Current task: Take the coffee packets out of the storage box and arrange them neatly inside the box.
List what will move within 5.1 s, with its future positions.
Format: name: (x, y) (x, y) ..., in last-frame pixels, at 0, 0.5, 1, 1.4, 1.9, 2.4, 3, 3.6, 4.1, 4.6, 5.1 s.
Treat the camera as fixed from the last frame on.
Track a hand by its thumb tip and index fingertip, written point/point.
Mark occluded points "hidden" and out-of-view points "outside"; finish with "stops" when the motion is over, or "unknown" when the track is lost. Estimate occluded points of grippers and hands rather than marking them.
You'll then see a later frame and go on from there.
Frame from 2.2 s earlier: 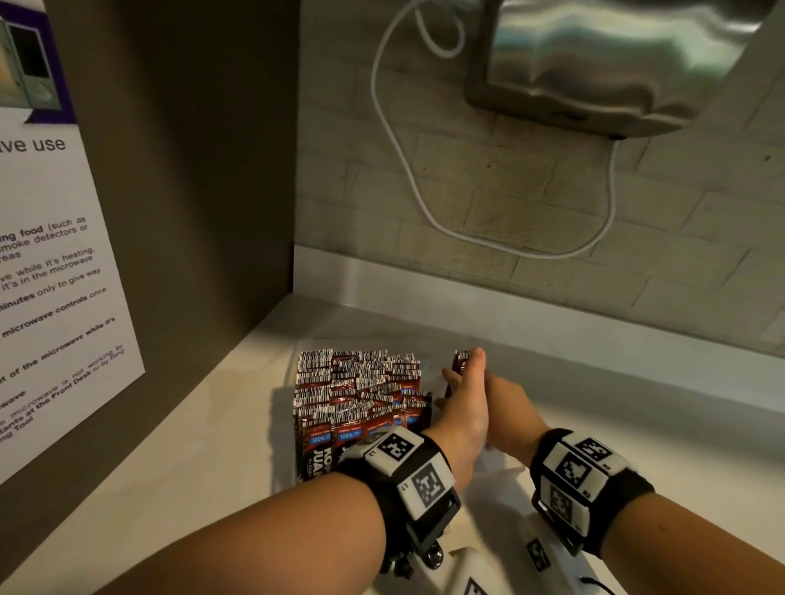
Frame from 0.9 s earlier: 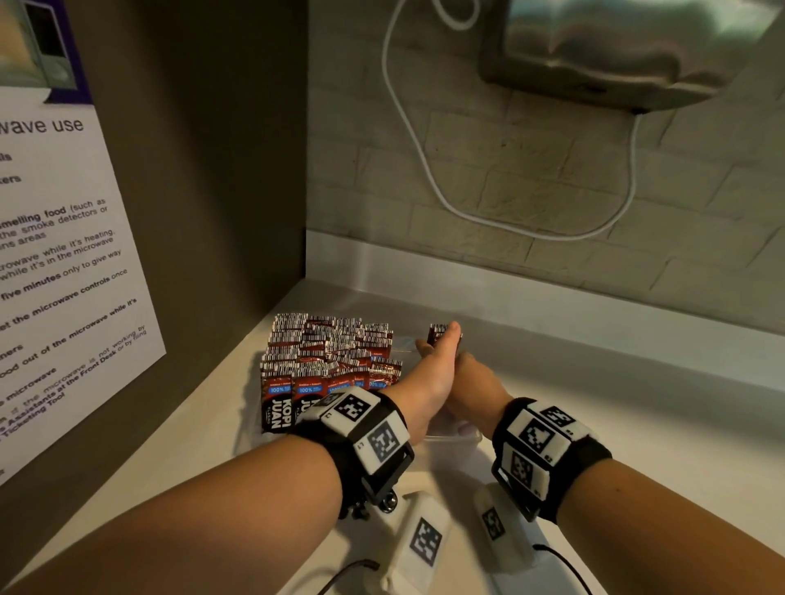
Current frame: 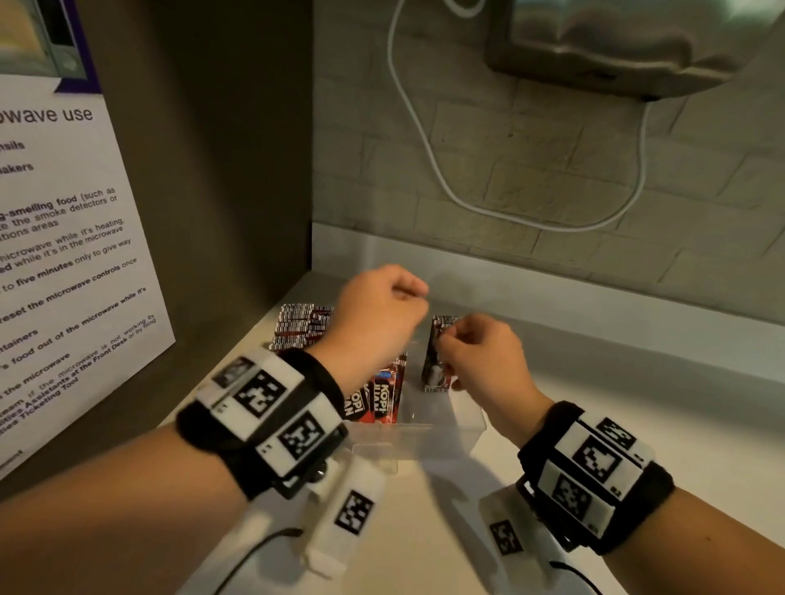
small bunch of red coffee packets: (438, 353) (451, 329) (451, 329) (451, 329) (451, 329) (451, 329) (451, 329) (451, 329) (451, 329) hidden hidden
bunch of red and black coffee packets: (385, 393) (378, 388) (376, 387) (385, 386) (440, 382) (456, 378) (460, 374) (455, 386) (456, 379) (456, 359) (463, 359)
left hand: (422, 302)/(432, 292) (346, 379)/(373, 347) (368, 377)/(385, 332) (351, 334)/(375, 305) (433, 296)/(457, 329) (457, 290)/(477, 335) (458, 304)/(446, 334) (457, 304)/(449, 335) (453, 300)/(468, 343) (448, 308)/(468, 350) (462, 299)/(447, 330)
right hand: (438, 340)/(441, 341) (367, 379)/(391, 354) (354, 399)/(352, 366) (377, 385)/(374, 359) (442, 373)/(437, 348) (444, 399)/(479, 336) (436, 416)/(456, 366) (469, 335)/(469, 328) (444, 417)/(453, 389) (431, 384)/(442, 363) (433, 379)/(443, 366)

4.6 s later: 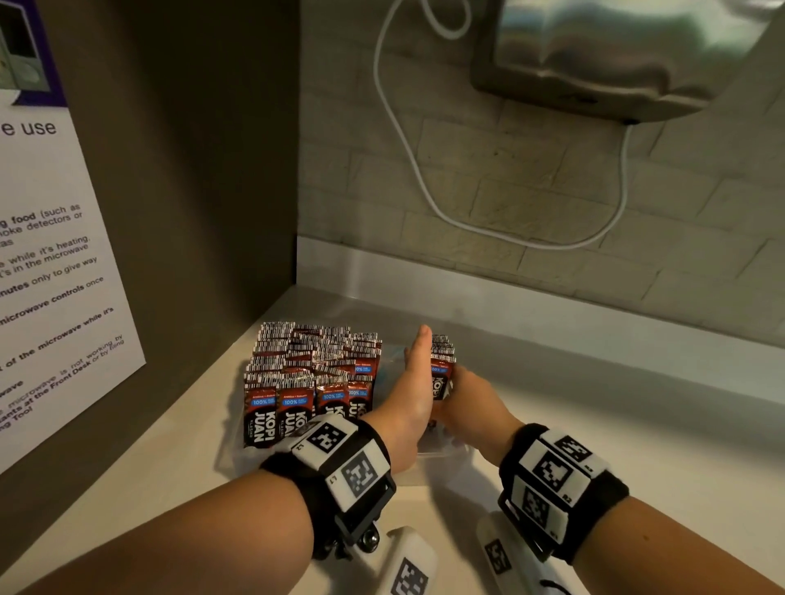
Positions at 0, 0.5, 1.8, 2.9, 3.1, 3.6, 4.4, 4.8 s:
bunch of Kopi Juan coffee packets: hidden hidden (345, 401) (338, 407) (338, 411) (338, 411) (381, 381) (429, 377)
left hand: (433, 327)/(453, 369) (446, 319)/(432, 348) (335, 398)/(354, 331) (327, 383)/(343, 355) (326, 387)/(337, 342) (319, 390)/(336, 344) (338, 350)/(330, 313) (411, 372)/(395, 307)
right hand: (415, 404)/(427, 383) (417, 399)/(428, 386) (357, 389)/(358, 335) (338, 394)/(345, 375) (338, 381)/(328, 377) (328, 389)/(327, 379) (384, 337)/(388, 324) (430, 331)/(436, 317)

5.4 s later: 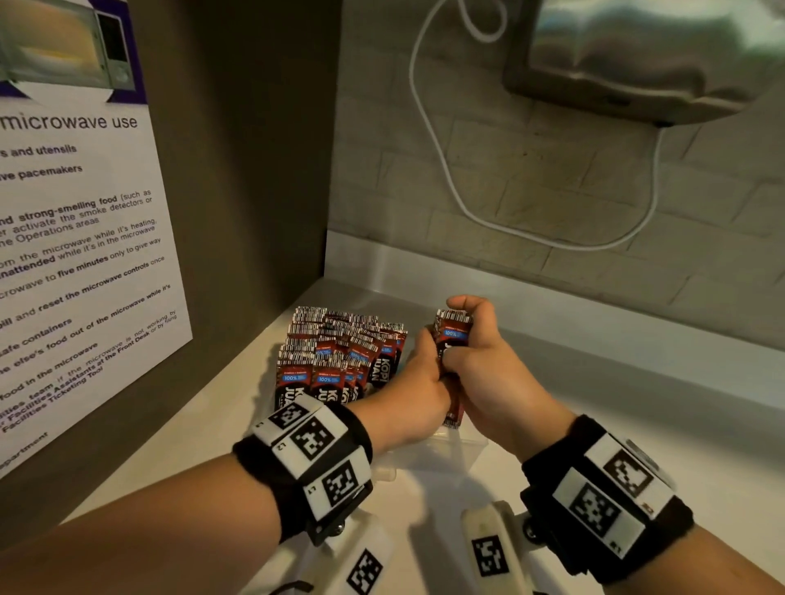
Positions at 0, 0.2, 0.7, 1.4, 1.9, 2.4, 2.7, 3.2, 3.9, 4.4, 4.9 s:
bunch of Kopi Juan coffee packets: (451, 362) (455, 376) (468, 396) (468, 398) (467, 398) (461, 404) (451, 393) stops
left hand: (453, 375)/(453, 334) (442, 383)/(450, 358) (454, 402)/(453, 386) (473, 311)/(480, 355) (464, 311)/(495, 364) (467, 303)/(486, 343) (382, 295)/(400, 278) (315, 389)/(360, 347) (319, 363)/(343, 345) (308, 387)/(329, 351) (321, 388)/(329, 359)
right hand: (446, 364)/(439, 305) (446, 384)/(444, 342) (457, 406)/(456, 370) (439, 429)/(442, 381) (434, 430)/(444, 377) (445, 403)/(470, 358) (426, 354)/(419, 361) (329, 424)/(332, 434) (359, 406)/(347, 384) (330, 414)/(348, 402) (327, 405)/(342, 374)

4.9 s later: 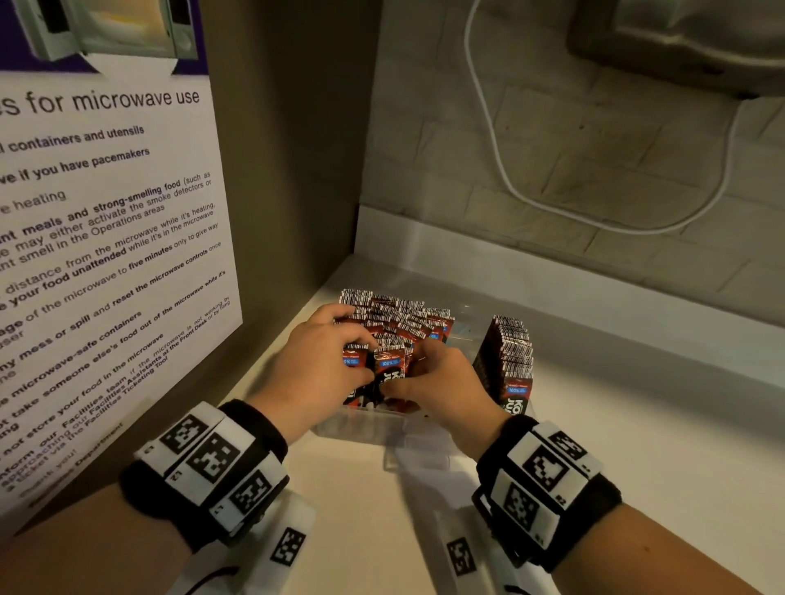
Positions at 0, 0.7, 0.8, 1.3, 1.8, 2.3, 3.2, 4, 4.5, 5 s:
stack of Kopi Juan coffee packets: (388, 374) (385, 372) (386, 373) (387, 372) (391, 375) (421, 372) (451, 317) (320, 310) (327, 314) (312, 288)
large batch of red coffee packets: (389, 328) (389, 328) (389, 328) (389, 328) (389, 328) (389, 328) (389, 328) (377, 345) stops
left hand: (371, 374)/(377, 345) (369, 363)/(375, 335) (369, 363)/(375, 336) (379, 362)/(372, 343) (368, 363)/(381, 341) (372, 359)/(379, 342) (448, 332)/(454, 304) (329, 326)/(342, 324) (336, 329)/(353, 329) (317, 307)/(328, 306)
right hand: (377, 392)/(391, 361) (391, 375)/(399, 339) (388, 377)/(385, 335) (387, 382)/(380, 344) (386, 385)/(382, 347) (407, 364)/(417, 349) (442, 287)/(462, 245) (388, 370)/(388, 344) (383, 345)/(371, 334) (389, 356)/(390, 320)

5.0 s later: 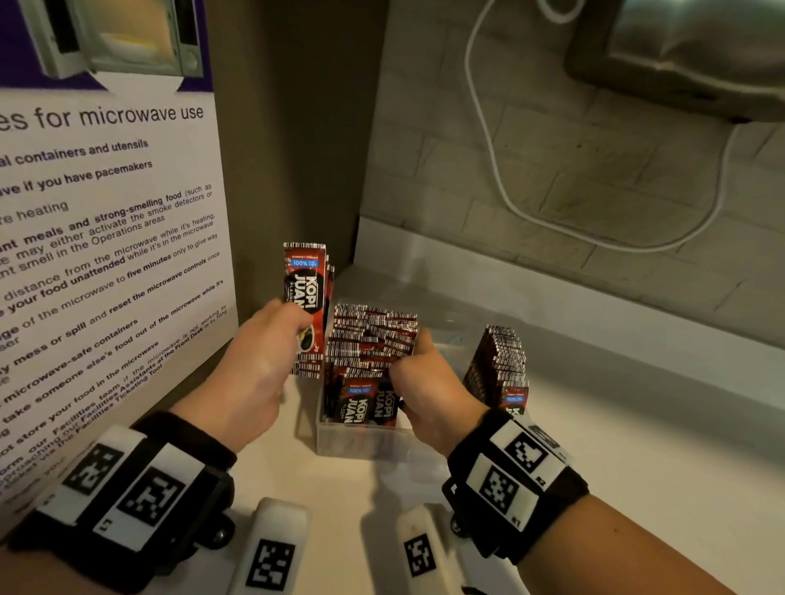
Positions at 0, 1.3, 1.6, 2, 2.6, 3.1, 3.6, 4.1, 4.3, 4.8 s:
stack of Kopi Juan coffee packets: (307, 298) (325, 295) (325, 290) (345, 281) (462, 336) (457, 344) (448, 343) (457, 344) (457, 345) (441, 343)
left hand: (311, 318)/(322, 316) (329, 314)/(340, 306) (331, 309)/(343, 302) (350, 303)/(363, 290) (470, 352)/(474, 346) (435, 346)/(457, 369) (459, 311)/(472, 354) (453, 303)/(461, 356) (452, 310)/(462, 364) (464, 315)/(461, 365)
right hand: (382, 367)/(385, 331) (379, 312)/(377, 324) (388, 313)/(383, 325) (405, 303)/(409, 326) (486, 318)/(440, 338) (450, 373)/(433, 357) (437, 369)/(432, 360) (425, 355)/(436, 352) (428, 349)/(437, 350) (421, 351)/(433, 351)

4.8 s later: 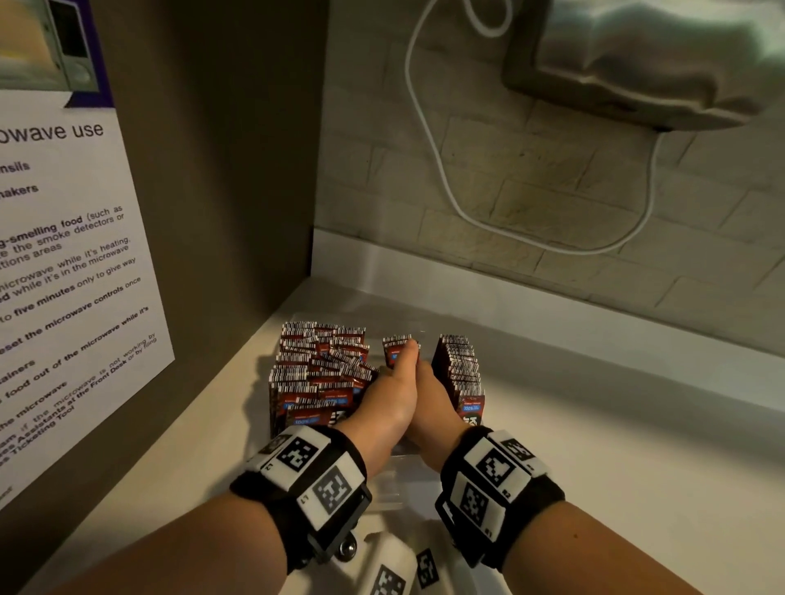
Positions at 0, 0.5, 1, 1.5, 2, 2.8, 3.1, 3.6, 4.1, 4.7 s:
stack of Kopi Juan coffee packets: (396, 356) (410, 355) (411, 357) (411, 357) (411, 357) (410, 354) (409, 351) stops
left hand: (416, 327)/(419, 376) (405, 336)/(415, 372) (405, 331)/(420, 364) (409, 320)/(422, 365) (405, 319)/(419, 364) (395, 330)/(421, 371) (396, 322)/(428, 363) (401, 317)/(413, 354) (401, 320)/(413, 358) (408, 315)/(411, 343)
right hand: (377, 366)/(390, 364) (385, 379)/(397, 376) (388, 388)/(399, 383) (388, 395)/(392, 402) (402, 381)/(410, 376) (399, 357)/(416, 350) (396, 357)/(413, 348) (381, 356)/(409, 341) (382, 358)/(424, 325) (396, 369)/(432, 311)

